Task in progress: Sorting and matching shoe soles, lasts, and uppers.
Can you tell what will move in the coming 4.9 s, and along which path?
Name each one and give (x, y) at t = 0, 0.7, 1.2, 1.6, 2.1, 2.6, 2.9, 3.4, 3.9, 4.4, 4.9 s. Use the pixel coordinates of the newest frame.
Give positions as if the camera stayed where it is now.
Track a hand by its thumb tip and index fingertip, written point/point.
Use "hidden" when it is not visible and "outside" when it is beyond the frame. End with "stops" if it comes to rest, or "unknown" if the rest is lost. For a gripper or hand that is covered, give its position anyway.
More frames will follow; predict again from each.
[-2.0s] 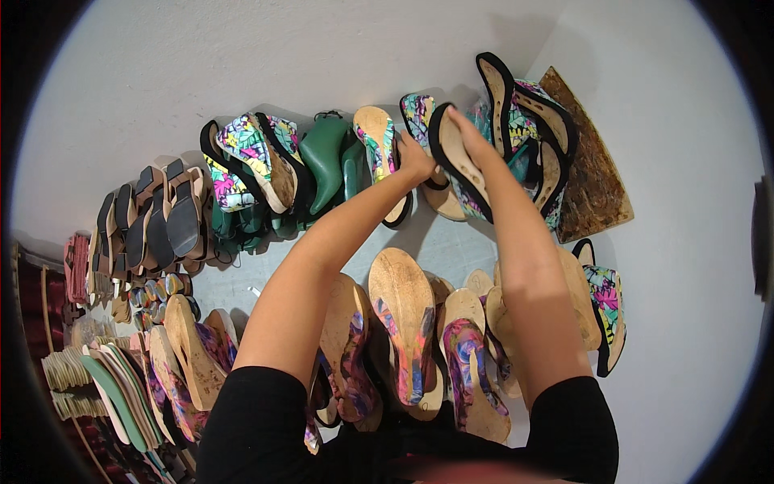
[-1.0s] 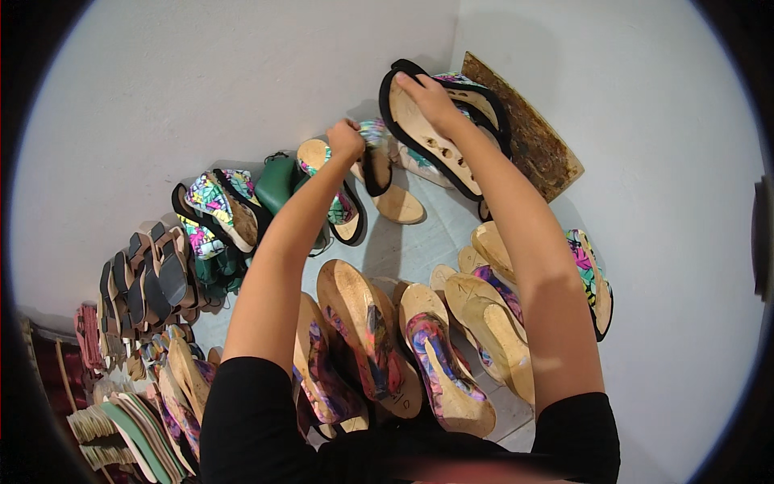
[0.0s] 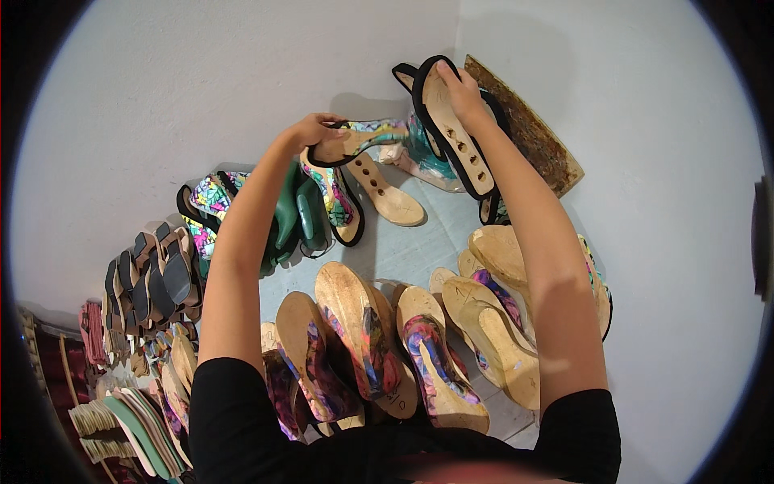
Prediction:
floral wedge sole with black rim: (455, 129) (441, 136) (434, 136) (434, 137) (432, 139) (427, 138) (428, 137) (414, 133) (396, 103) (369, 110) (303, 161)
floral wedge sole with black rim: (357, 139) (380, 172) (374, 175) (371, 174) (362, 173) stops
plain wooden sole with holes: (385, 194) (385, 194) (385, 194) (385, 194) (385, 194) (402, 210) (388, 206) stops
left hand: (347, 137)/(347, 128) (365, 187)/(396, 166) (370, 175)/(387, 168) (372, 178)/(386, 169) (375, 201)/(405, 183) (416, 220)/(417, 215) (404, 214)/(409, 211) (395, 204)/(405, 191) (362, 145)/(348, 132) (343, 145)/(332, 123) (327, 159)/(321, 162)
right hand: (440, 62)/(439, 72) (419, 75)/(426, 80) (412, 76)/(422, 77) (414, 77)/(417, 82) (413, 78)/(415, 83) (404, 80)/(409, 82) (409, 78)/(410, 85) (421, 78)/(432, 76) (453, 70)/(464, 58) (427, 71)/(442, 70) (336, 88)/(358, 85)

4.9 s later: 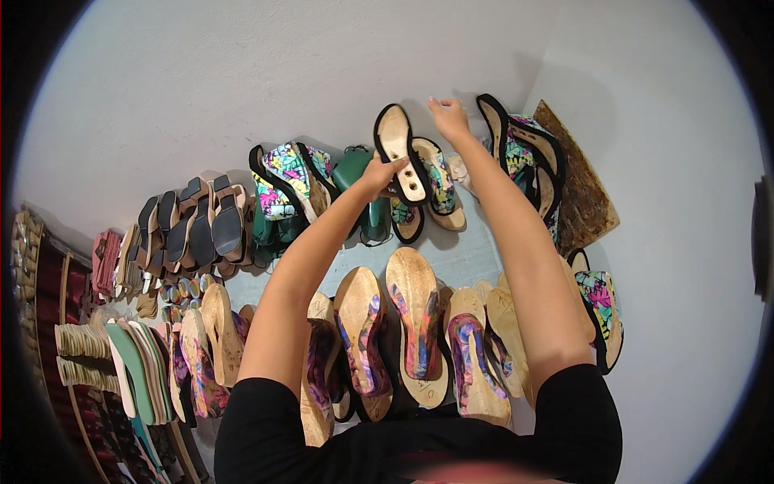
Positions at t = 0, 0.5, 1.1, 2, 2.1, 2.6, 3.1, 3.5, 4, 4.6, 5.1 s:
floral wedge sole with black rim: (502, 137) (499, 131) (490, 131) (376, 161) (368, 173) (382, 166) (399, 176) stops
left hand: (411, 159)/(400, 161) (397, 165)/(393, 173) (416, 178)/(387, 157) (392, 139)/(401, 146) (386, 149)/(396, 151) (377, 165)/(388, 164) (387, 209)/(375, 169) (404, 208)/(389, 167) (396, 206)/(384, 164) (387, 182)/(376, 151) (399, 159)/(389, 153)
right hand: (430, 99)/(446, 102) (500, 142)/(524, 147) (497, 151)/(518, 139) (415, 151)/(395, 131) (421, 153)/(395, 126) (426, 134)/(403, 120) (417, 146)/(395, 145) (413, 144)/(388, 134) (385, 155)/(404, 131) (456, 145)/(487, 135) (547, 152)/(562, 143)

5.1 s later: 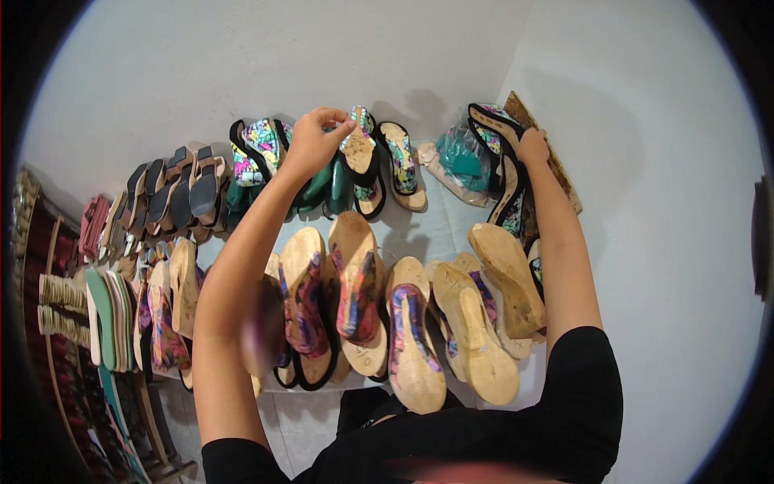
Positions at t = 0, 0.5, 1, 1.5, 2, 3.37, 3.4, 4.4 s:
floral wedge sole with black rim: (501, 129) (482, 125) (440, 145) (431, 158) (434, 165) stops
floral wedge sole with black rim: (512, 200) (512, 200) (512, 200) (512, 200) (512, 200) (502, 202) (499, 202) (456, 138)
left hand: (354, 125)/(348, 122) (402, 122)/(398, 122) (398, 139)/(395, 141) (370, 164)/(369, 167) (390, 189)/(388, 183) (408, 210)/(407, 210) (408, 210)/(407, 209) (434, 204)/(432, 212)
right hand: (518, 142)/(535, 134) (497, 129)/(489, 131) (447, 160)/(442, 160) (436, 176)/(432, 176) (443, 179)/(449, 185) (501, 150)/(502, 150) (497, 156)/(500, 154) (449, 136)/(464, 114)

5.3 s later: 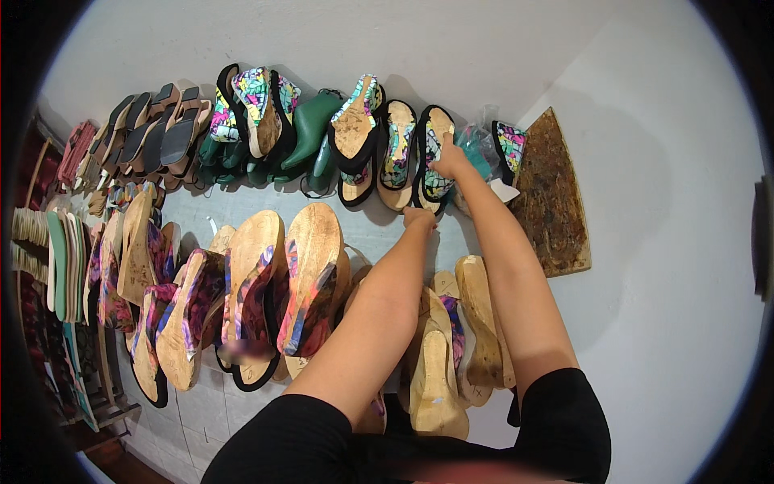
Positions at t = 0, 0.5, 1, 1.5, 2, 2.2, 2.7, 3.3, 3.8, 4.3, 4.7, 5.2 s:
floral wedge sole with black rim: (509, 148) (509, 145) (513, 146) (468, 110) (447, 142) (432, 132) (459, 109) (416, 128) (428, 119) (407, 120) (402, 117) (429, 100)
left hand: (431, 210)/(417, 214) (428, 210)/(419, 217) (447, 175)/(432, 178) (445, 113)/(426, 87) (367, 164)/(393, 105) (343, 143)/(373, 99) (342, 58)/(350, 52) (343, 137)/(353, 125) (350, 135)/(359, 124) (322, 139)/(332, 128) (334, 146)/(342, 120) (360, 122)/(362, 85)
right hand: (431, 165)/(448, 136) (489, 142)/(501, 136) (510, 165)/(517, 166) (485, 136)/(484, 125) (492, 120)/(467, 100) (484, 101)/(473, 73) (465, 135)/(464, 132) (427, 152)/(433, 153) (430, 139)/(433, 143) (413, 141)/(429, 145) (394, 145)/(426, 135) (441, 145)/(455, 129)

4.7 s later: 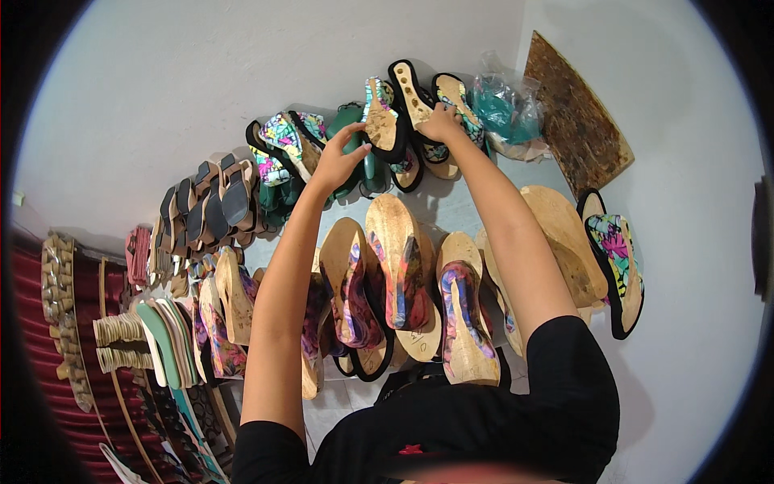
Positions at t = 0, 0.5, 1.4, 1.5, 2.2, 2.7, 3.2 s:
floral wedge sole with black rim: (415, 100) (428, 76) (428, 72) (427, 85) (439, 101) (424, 106) (423, 109)
left hand: (371, 148)/(366, 125) (381, 120)/(367, 91) (409, 72)/(433, 87) (394, 76)/(418, 93) (306, 121)/(286, 111) (302, 184)/(273, 163) (303, 176)/(273, 161)
right hand: (421, 126)/(444, 106) (457, 108)/(463, 89) (434, 80)/(443, 90) (441, 80)/(438, 87) (431, 104)/(445, 88) (421, 109)/(436, 102) (415, 113)/(433, 107)

